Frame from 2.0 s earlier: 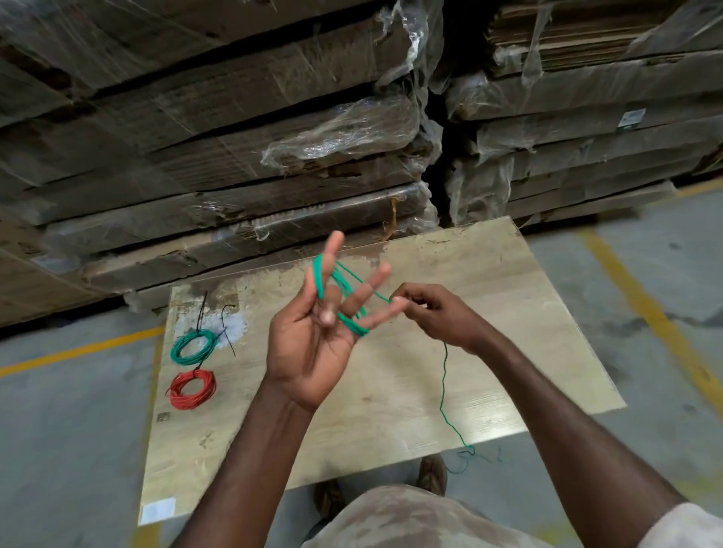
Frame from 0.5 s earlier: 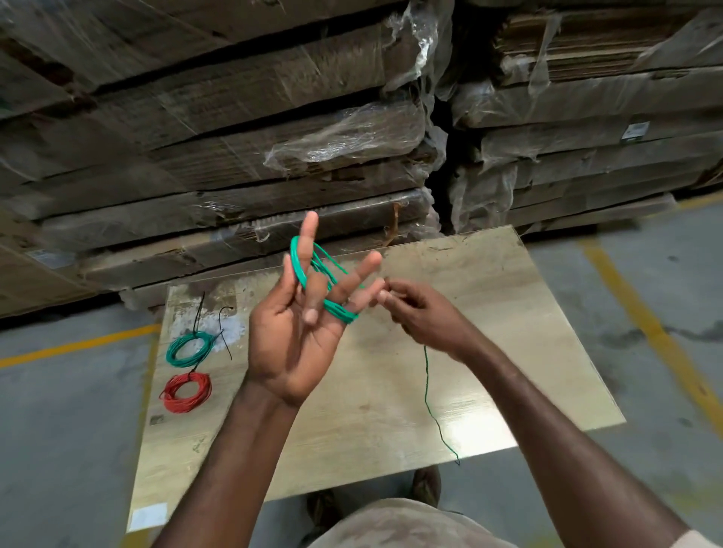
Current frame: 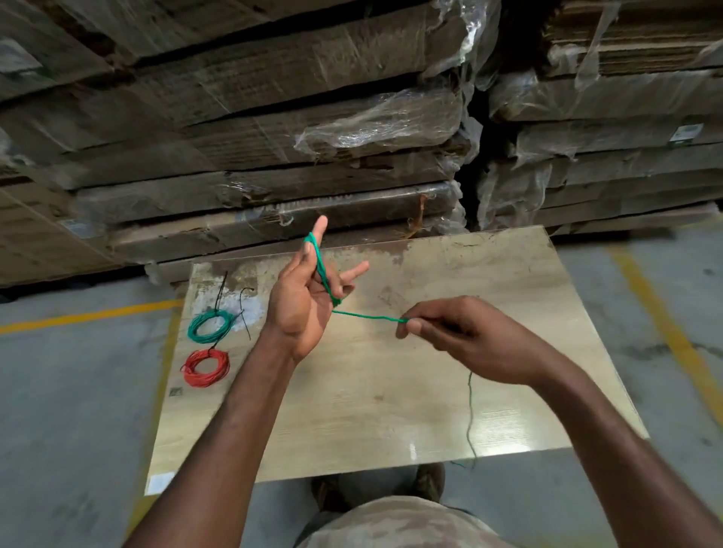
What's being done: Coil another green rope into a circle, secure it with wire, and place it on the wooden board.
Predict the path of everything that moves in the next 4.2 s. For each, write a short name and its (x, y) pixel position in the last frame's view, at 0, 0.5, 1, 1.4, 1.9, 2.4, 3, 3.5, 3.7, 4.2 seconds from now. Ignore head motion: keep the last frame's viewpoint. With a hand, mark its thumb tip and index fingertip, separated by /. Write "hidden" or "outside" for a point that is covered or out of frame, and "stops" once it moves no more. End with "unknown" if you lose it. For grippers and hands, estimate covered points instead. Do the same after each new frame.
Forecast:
green rope with a yellow tip: (324, 275) (323, 303) (354, 327) (322, 296) (296, 274) (361, 327) (310, 258) (353, 337) (367, 340) (326, 290)
left hand: (308, 245)/(323, 222) (315, 277)/(327, 258) (345, 304)/(374, 300) (297, 267)/(331, 239) (297, 252)/(320, 262) (352, 304)/(389, 286) (297, 236)/(322, 220) (353, 315)/(384, 313) (359, 321)/(395, 310) (299, 262)/(340, 230)
right hand: (408, 323)/(400, 337) (395, 259)/(398, 269) (379, 219)/(379, 225) (368, 308)/(367, 320) (381, 356)/(372, 365) (397, 237)/(398, 250) (355, 371)/(358, 390) (433, 233)/(435, 245) (417, 230)/(420, 242) (362, 329)/(353, 340)

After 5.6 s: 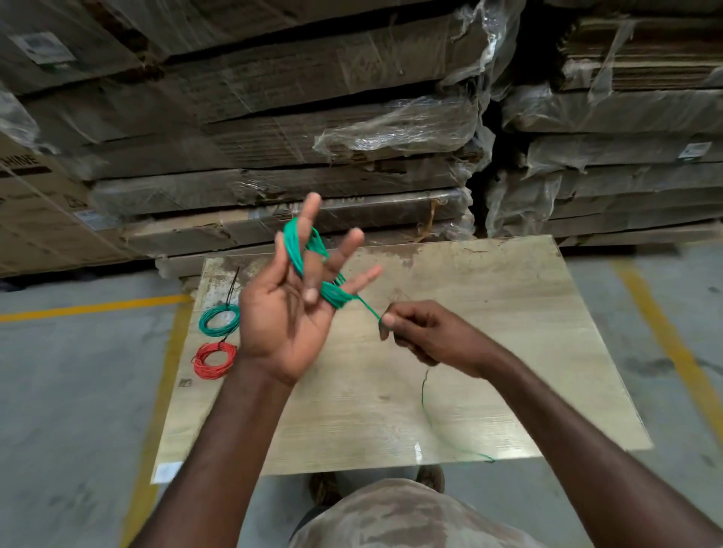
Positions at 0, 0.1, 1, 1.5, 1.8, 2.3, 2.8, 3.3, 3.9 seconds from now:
green rope with a yellow tip: (315, 264) (301, 247) (394, 339) (337, 269) (338, 276) (386, 335) (331, 279) (341, 273) (374, 329)
left hand: (291, 238)/(324, 208) (275, 225)/(302, 195) (391, 314)/(427, 306) (319, 241)/(353, 217) (327, 245)/(343, 230) (382, 311)/(421, 305) (307, 251)/(355, 223) (337, 246)/(360, 254) (370, 303)/(413, 298)
right hand: (388, 315)/(390, 337) (379, 336)/(373, 358) (427, 245)/(431, 260) (383, 351)/(369, 361) (400, 355)/(390, 365) (437, 221)/(443, 246) (382, 318)/(375, 331) (406, 346)/(398, 350) (407, 256)/(400, 252)

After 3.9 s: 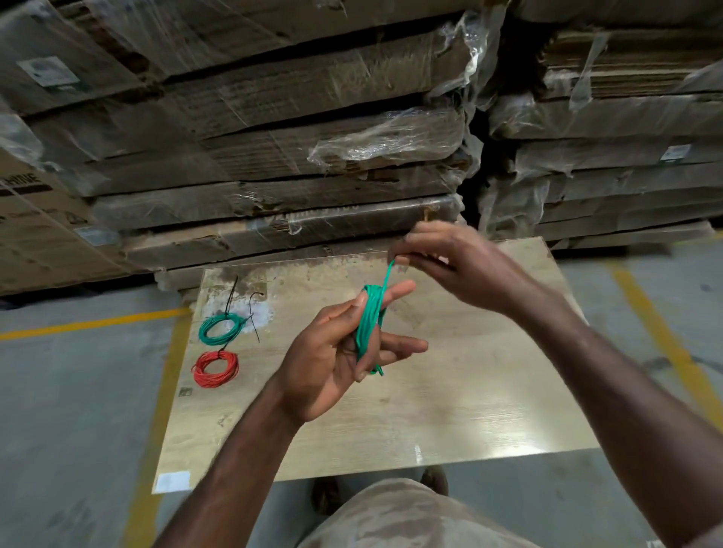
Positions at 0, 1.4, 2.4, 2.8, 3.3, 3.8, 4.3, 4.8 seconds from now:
green rope with a yellow tip: (368, 324) (373, 318) (273, 368) (224, 354) (196, 355) (190, 359) (192, 356) (223, 324)
thin black wire tie: (251, 315) (251, 315) (251, 315) (251, 315) (251, 315) (252, 314) (259, 304) (242, 344)
left hand: (363, 300)/(404, 294) (359, 297)/(372, 325) (253, 355)/(244, 331) (202, 348)/(207, 351) (173, 343)/(190, 349) (177, 345)/(182, 351) (175, 343)/(179, 353) (201, 307)/(202, 311)
right hand: (397, 255)/(391, 252) (392, 321)/(377, 331) (306, 362)/(289, 349) (259, 347)/(239, 333) (206, 337)/(205, 346) (255, 336)/(264, 335) (272, 318)/(267, 319) (272, 358)/(266, 352)

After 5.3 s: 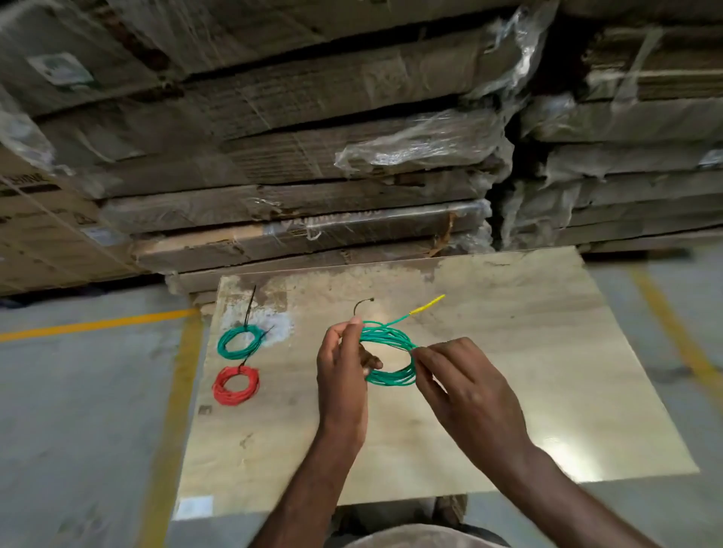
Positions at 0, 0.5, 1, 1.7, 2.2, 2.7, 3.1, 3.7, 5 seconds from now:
green rope with a yellow tip: (386, 354) (475, 366) (484, 363) (466, 375) (470, 382) (471, 383) (461, 386) (452, 392) (375, 360)
thin black wire tie: (358, 313) (465, 305) (494, 322) (497, 356) (493, 366) (497, 365) (495, 357) (474, 346) (354, 315)
left hand: (355, 322)/(368, 334) (460, 307)/(475, 327) (485, 310)/(492, 297) (472, 311)/(479, 311) (475, 318)/(478, 306) (480, 328)/(480, 304) (483, 341)/(487, 323) (470, 344)/(480, 340) (354, 331)/(370, 327)
right hand: (422, 359)/(421, 352) (518, 343)/(511, 332) (518, 323)/(513, 317) (513, 323)/(513, 318) (507, 326)/(503, 322) (506, 322)/(503, 314) (501, 323)/(494, 324) (484, 329)/(481, 333) (383, 375)/(387, 337)

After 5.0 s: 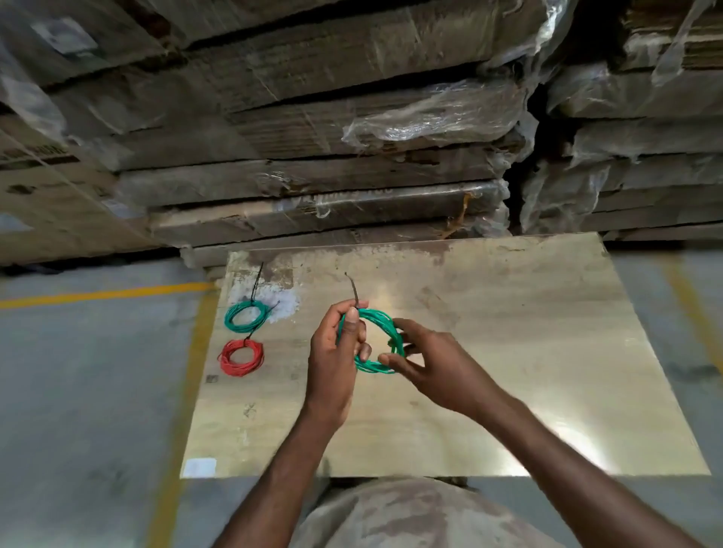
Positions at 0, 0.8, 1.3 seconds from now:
green rope with a yellow tip: (372, 341) (233, 420) (232, 414)
thin black wire tie: (355, 295) (235, 378) (236, 375)
left hand: (352, 311)/(369, 307) (226, 400)/(232, 390) (217, 397)/(221, 388)
right hand: (379, 356)/(386, 319) (242, 420)/(250, 413) (235, 412)/(253, 407)

